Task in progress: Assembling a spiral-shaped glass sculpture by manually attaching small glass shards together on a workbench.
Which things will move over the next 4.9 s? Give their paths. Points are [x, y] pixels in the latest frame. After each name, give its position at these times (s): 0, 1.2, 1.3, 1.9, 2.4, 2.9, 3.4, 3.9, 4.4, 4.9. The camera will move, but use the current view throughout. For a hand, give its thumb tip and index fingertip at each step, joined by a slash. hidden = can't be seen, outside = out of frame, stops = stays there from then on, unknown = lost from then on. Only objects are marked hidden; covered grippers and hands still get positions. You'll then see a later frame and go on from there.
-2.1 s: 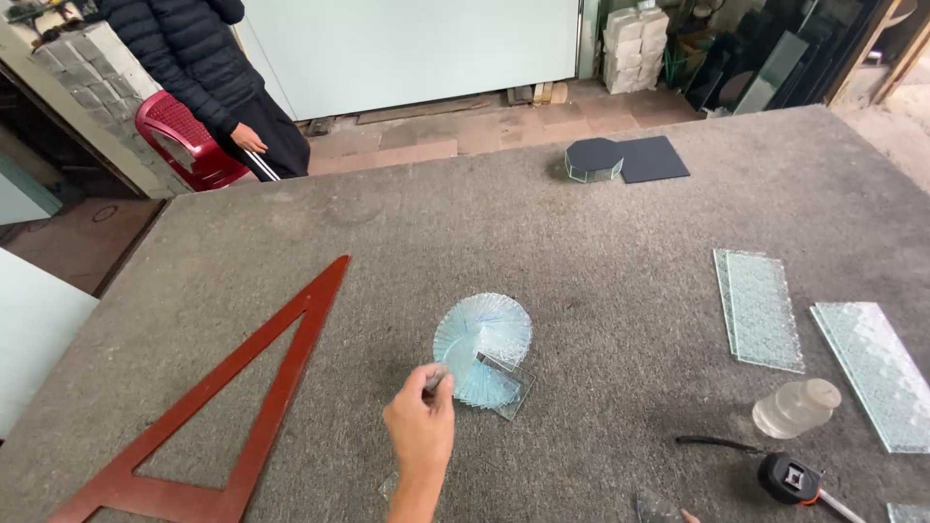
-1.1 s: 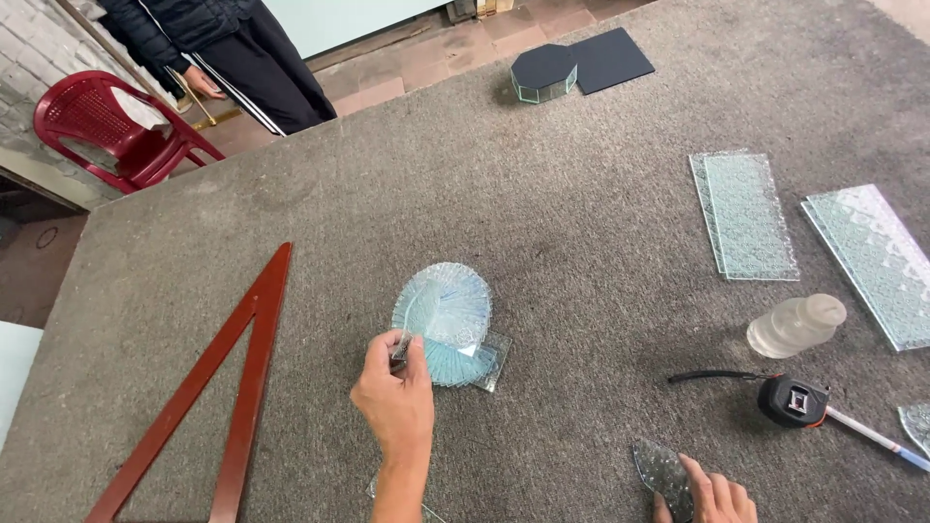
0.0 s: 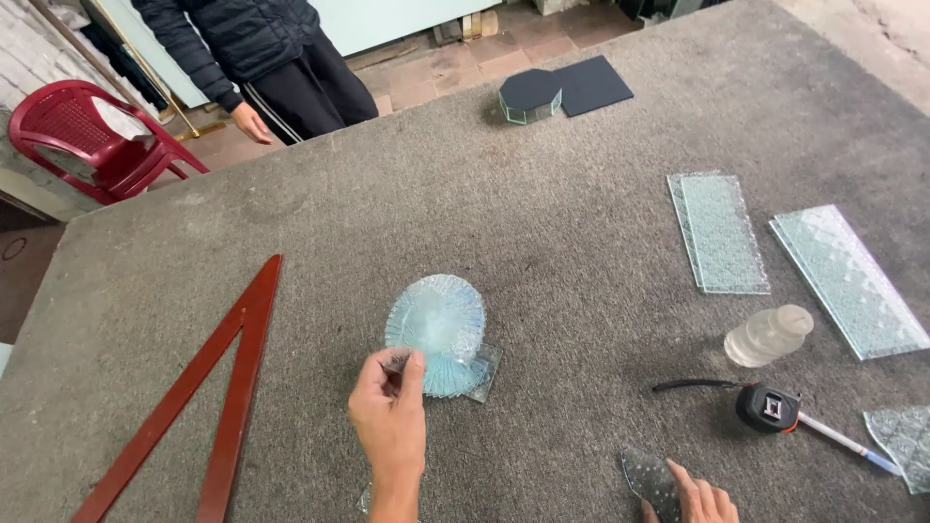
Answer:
curved patterned glass piece: [650, 481] [650, 481] [650, 481] [650, 481] [650, 481] [650, 481] [645, 481] [498, 433] [430, 353] [433, 358]
left hand: [418, 358]/[415, 354] [417, 351]/[407, 337] [417, 351]/[407, 339] [420, 357]/[408, 341] [419, 351]/[405, 337] [417, 349]/[404, 335] [415, 346]/[406, 336] [410, 349]/[404, 336] [399, 344]/[408, 332] [406, 346]/[416, 328]
right hand: [644, 502]/[670, 458] [661, 496]/[678, 468] [660, 494]/[679, 469] [658, 497]/[679, 471] [649, 502]/[677, 469] [646, 503]/[677, 467] [661, 504]/[677, 501] [551, 416]/[538, 413] [455, 334]/[451, 328] [446, 318]/[450, 330]

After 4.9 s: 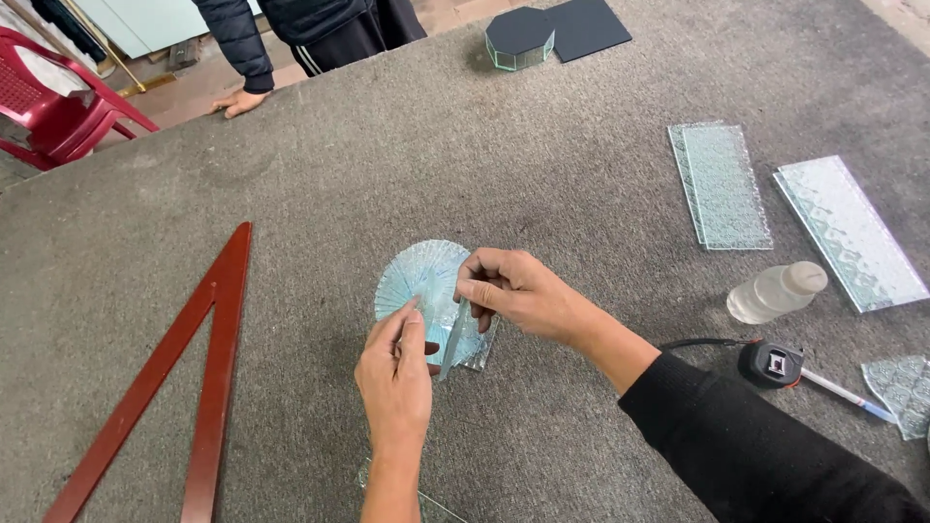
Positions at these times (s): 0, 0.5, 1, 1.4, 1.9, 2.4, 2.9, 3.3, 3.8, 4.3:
curved patterned glass piece: [455, 334] [455, 337] [454, 334] [446, 325] [440, 320] [429, 328] [432, 338] [432, 327] [420, 322] [412, 322]
left hand: [412, 319]/[419, 298] [413, 315]/[421, 297] [424, 316]/[415, 300] [422, 323]/[419, 300] [417, 327]/[420, 309] [448, 365]/[420, 320] [445, 352]/[429, 320] [386, 347]/[390, 341] [413, 353]/[409, 342] [400, 373]/[392, 333]
right hand: [458, 285]/[461, 299] [460, 284]/[463, 297] [461, 280]/[465, 294] [455, 281]/[456, 295] [452, 276]/[443, 275] [446, 278]/[442, 294] [453, 284]/[449, 301] [458, 277]/[453, 294] [445, 277]/[431, 275] [439, 273]/[428, 277]

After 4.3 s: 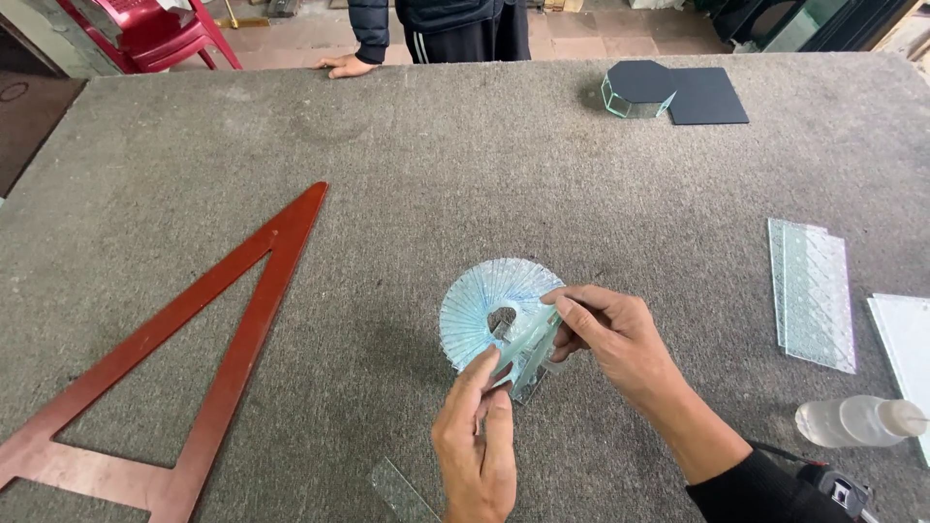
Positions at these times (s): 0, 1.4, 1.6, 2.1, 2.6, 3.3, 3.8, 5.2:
curved patterned glass piece: [525, 343] [529, 339] [526, 337] [529, 341] [531, 340] [531, 339] [533, 339] [551, 335]
curved patterned glass piece: [533, 349] [535, 344] [533, 342] [535, 347] [537, 346] [536, 343] [536, 342] [552, 337]
left hand: [499, 396]/[494, 350] [511, 375]/[511, 346] [516, 374]/[512, 347] [516, 372]/[513, 345] [519, 371]/[509, 345] [517, 372]/[503, 346] [510, 373]/[503, 348] [471, 495]/[466, 467]
right hand: [559, 305]/[539, 303] [557, 306]/[537, 306] [556, 306]/[535, 307] [555, 308]/[535, 308] [557, 308]/[537, 308] [565, 317]/[548, 306] [567, 318]/[551, 309] [581, 303]/[568, 296]

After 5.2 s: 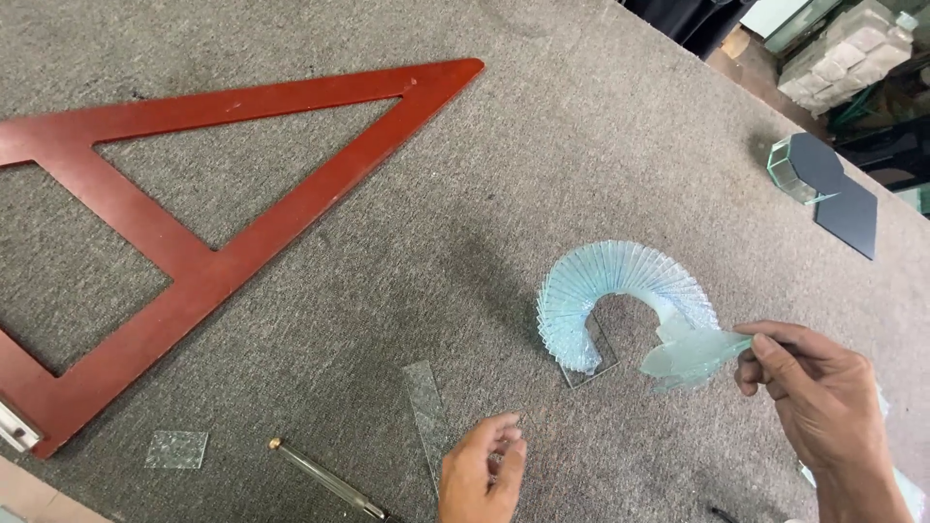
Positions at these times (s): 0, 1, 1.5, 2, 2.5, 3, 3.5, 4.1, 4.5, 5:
curved patterned glass piece: [693, 353] [691, 353] [704, 361] [731, 380] [723, 374] [730, 379] [735, 378] [744, 379] [741, 384] [748, 371]
curved patterned glass piece: [693, 356] [691, 355] [704, 363] [730, 382] [722, 376] [731, 381] [736, 380] [745, 381] [742, 386] [749, 373]
right hand: [757, 344]/[739, 330] [752, 334]/[740, 323] [759, 339]/[747, 327] [780, 354]/[766, 355] [776, 350]/[761, 339] [778, 349]/[763, 341] [777, 349]/[762, 341] [774, 348]/[760, 339] [777, 349]/[761, 340] [783, 352]/[769, 342]

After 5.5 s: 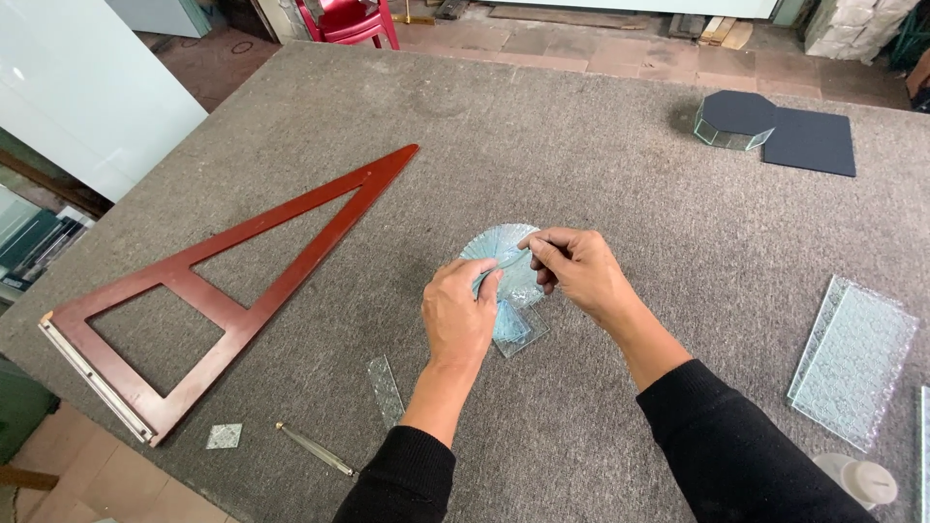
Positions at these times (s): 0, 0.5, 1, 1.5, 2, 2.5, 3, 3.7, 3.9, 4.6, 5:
curved patterned glass piece: [504, 272] [494, 281] [500, 278] [503, 282] [501, 281] [505, 281] [506, 282] [508, 281] [505, 275] [531, 491] outside
curved patterned glass piece: [506, 273] [495, 283] [500, 280] [504, 284] [502, 283] [505, 283] [506, 283] [509, 283] [506, 277] [531, 491] outside
left hand: [496, 273]/[494, 263] [498, 276]/[498, 262] [503, 275]/[503, 269] [507, 273]/[499, 269] [502, 274]/[497, 264] [503, 275]/[502, 262] [506, 275]/[506, 265] [503, 272]/[505, 264] [499, 263]/[497, 261] [518, 482]/[509, 461] outside
right hand: [532, 244]/[521, 247] [581, 356]/[570, 343] [613, 512]/[611, 503] [614, 509]/[613, 500] [615, 508]/[614, 500] [616, 507]/[614, 499] [616, 509]/[613, 501] [614, 508]/[612, 500] [614, 508]/[610, 502] [555, 520]/[544, 512] outside

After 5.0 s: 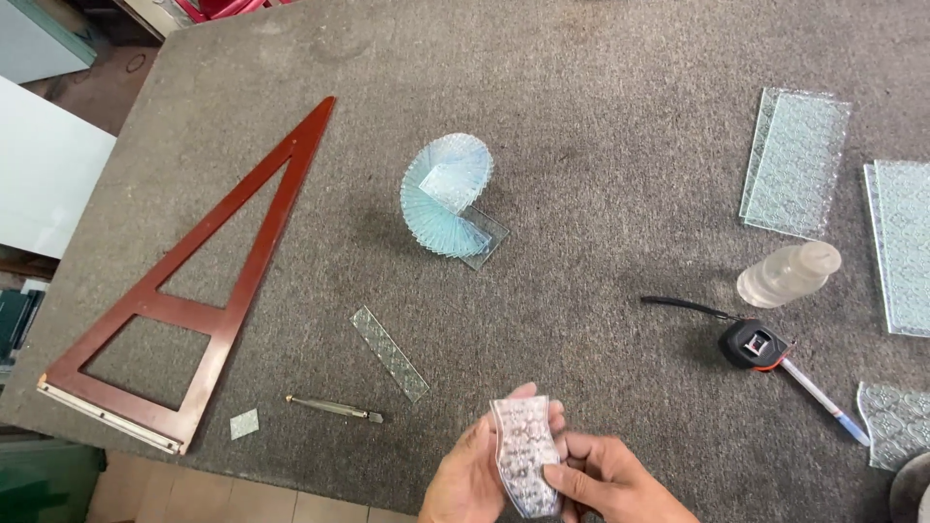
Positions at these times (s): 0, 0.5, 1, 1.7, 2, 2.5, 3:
curved patterned glass piece: [526, 455] [535, 483] [543, 505] [555, 503] [560, 495] [592, 485] [667, 418]
curved patterned glass piece: [526, 455] [535, 483] [543, 505] [555, 503] [560, 495] [595, 485] [667, 418]
left hand: [489, 427]/[531, 392] [509, 486]/[557, 431] [523, 498]/[564, 446] [532, 477]/[583, 442] [534, 456]/[556, 421] [584, 434]/[567, 427] [633, 509]/[577, 400]
right hand: [545, 473]/[540, 484] [558, 509]/[567, 513] outside/[535, 449] outside/[559, 438] outside/[551, 422] outside/[585, 399] [726, 446]/[623, 348]

